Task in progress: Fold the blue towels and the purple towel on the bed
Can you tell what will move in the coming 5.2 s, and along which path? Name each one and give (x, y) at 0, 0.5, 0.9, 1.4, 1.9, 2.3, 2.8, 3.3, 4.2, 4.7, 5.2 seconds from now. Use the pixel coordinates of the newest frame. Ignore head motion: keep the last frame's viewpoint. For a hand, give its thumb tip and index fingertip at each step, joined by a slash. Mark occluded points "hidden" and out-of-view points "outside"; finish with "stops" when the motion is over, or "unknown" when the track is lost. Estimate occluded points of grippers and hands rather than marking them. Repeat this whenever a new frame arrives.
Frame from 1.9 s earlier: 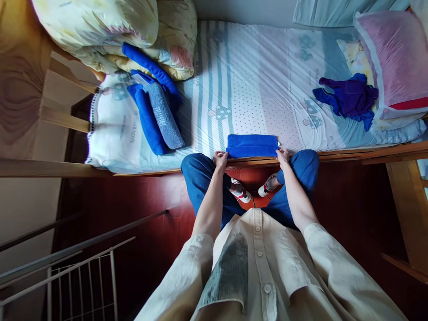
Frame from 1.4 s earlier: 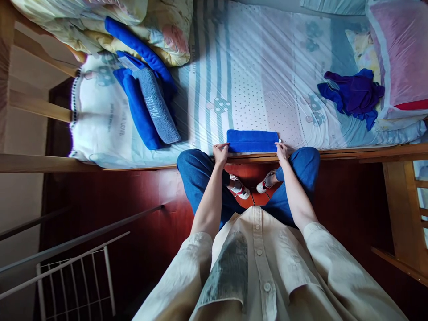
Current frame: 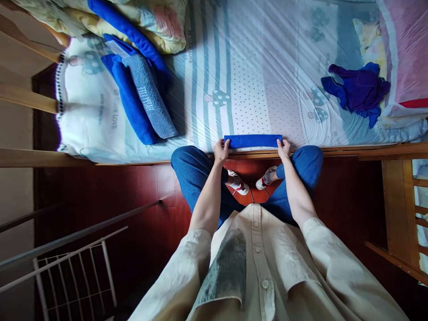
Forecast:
blue towel with white tag: (253, 141) (253, 143) (253, 143) (253, 143) (253, 143) (257, 142) (259, 141) (260, 136) (167, 99) (145, 109) (151, 114)
left hand: (229, 138)/(228, 143) (228, 138)/(227, 143) (227, 139)/(226, 142) (228, 140)/(226, 142) (228, 140)/(225, 141) (234, 142)/(236, 135) (239, 148)/(240, 138) (239, 148)/(241, 138) (192, 129)/(169, 121) (176, 137)/(153, 130) (178, 138)/(157, 134)

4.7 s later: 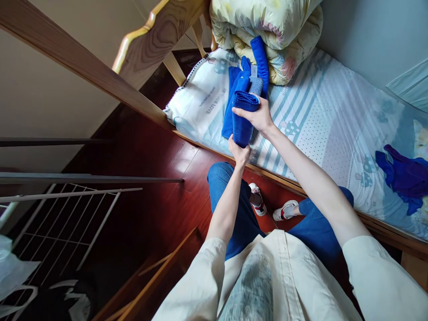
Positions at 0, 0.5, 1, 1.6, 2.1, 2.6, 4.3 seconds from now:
left hand: (247, 144)/(235, 131) (247, 145)/(234, 134) (246, 146)/(233, 134) (249, 154)/(249, 146) (272, 175)/(256, 158) (290, 174)/(275, 157) (289, 172)/(275, 157)
right hand: (233, 102)/(239, 99) (231, 113)/(239, 103) (233, 114)/(245, 91) (336, 169)/(338, 168) (353, 181)/(354, 179) (362, 182)/(365, 180) unknown

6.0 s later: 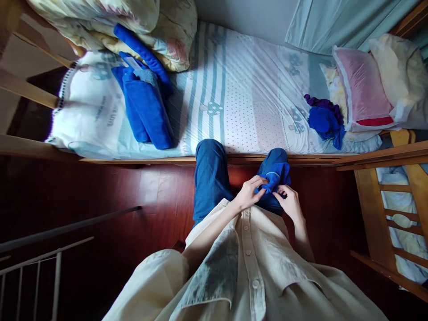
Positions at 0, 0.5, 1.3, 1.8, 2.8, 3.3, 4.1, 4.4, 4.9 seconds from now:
blue towel with green trim: (274, 178) (249, 184) (226, 171) (256, 176) (243, 166) (207, 177) (161, 189) (151, 175) (181, 151)
left hand: (265, 187)/(269, 187) (224, 193)/(233, 179) (183, 157)/(200, 155) (231, 171)/(235, 161) (239, 157)/(221, 170) (155, 191)/(160, 191) (27, 216)/(71, 212) unknown
right hand: (273, 192)/(275, 190) (263, 187)/(264, 187) (256, 189)/(262, 187) (263, 175)/(270, 183) (252, 186)/(255, 185) (248, 194)/(244, 195) (233, 185)/(237, 184) (281, 151)/(277, 152) (358, 129)/(354, 128)

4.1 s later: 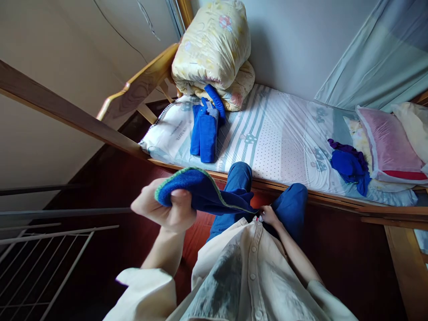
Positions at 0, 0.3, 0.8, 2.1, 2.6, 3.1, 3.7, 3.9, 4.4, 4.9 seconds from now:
blue towel with green trim: (207, 194) (207, 181) (237, 168) (281, 125) (271, 149) (270, 150) (270, 155) stops
left hand: (189, 189)/(178, 194) (136, 145)/(142, 156) (166, 142)/(149, 138) (233, 94)/(228, 94) (234, 150)/(236, 150) (234, 157)/(237, 160) (227, 165)/(228, 167) (226, 166)/(228, 168) (246, 157)/(247, 152) (250, 161)/(250, 154)
right hand: (252, 207)/(256, 207) (304, 185)/(299, 184) (383, 178)/(379, 176) (357, 139)/(354, 136) (312, 170)/(309, 169) (308, 178)/(304, 177) (309, 185)/(304, 184) (309, 185)/(304, 185) (303, 174)/(299, 172) unknown

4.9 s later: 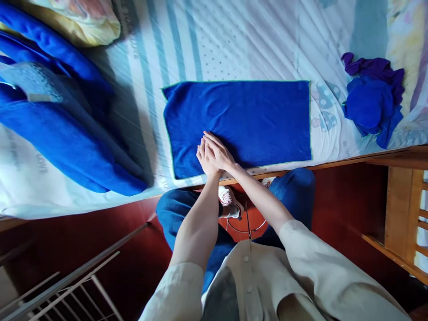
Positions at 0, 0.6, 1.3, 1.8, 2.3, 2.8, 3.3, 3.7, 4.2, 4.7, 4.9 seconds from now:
blue towel with green trim: (239, 125) (239, 125) (239, 125) (239, 125) (239, 125) (239, 125) (249, 130) (253, 130) stops
left hand: (216, 149)/(209, 135) (218, 151)/(211, 136) (217, 151)/(213, 138) (216, 151)/(211, 137) (202, 142)/(192, 129) (175, 116)/(166, 108) (164, 92)/(158, 84) (206, 111)/(199, 96) (189, 101)/(179, 87) (208, 154)/(202, 139) (208, 155)/(203, 140)

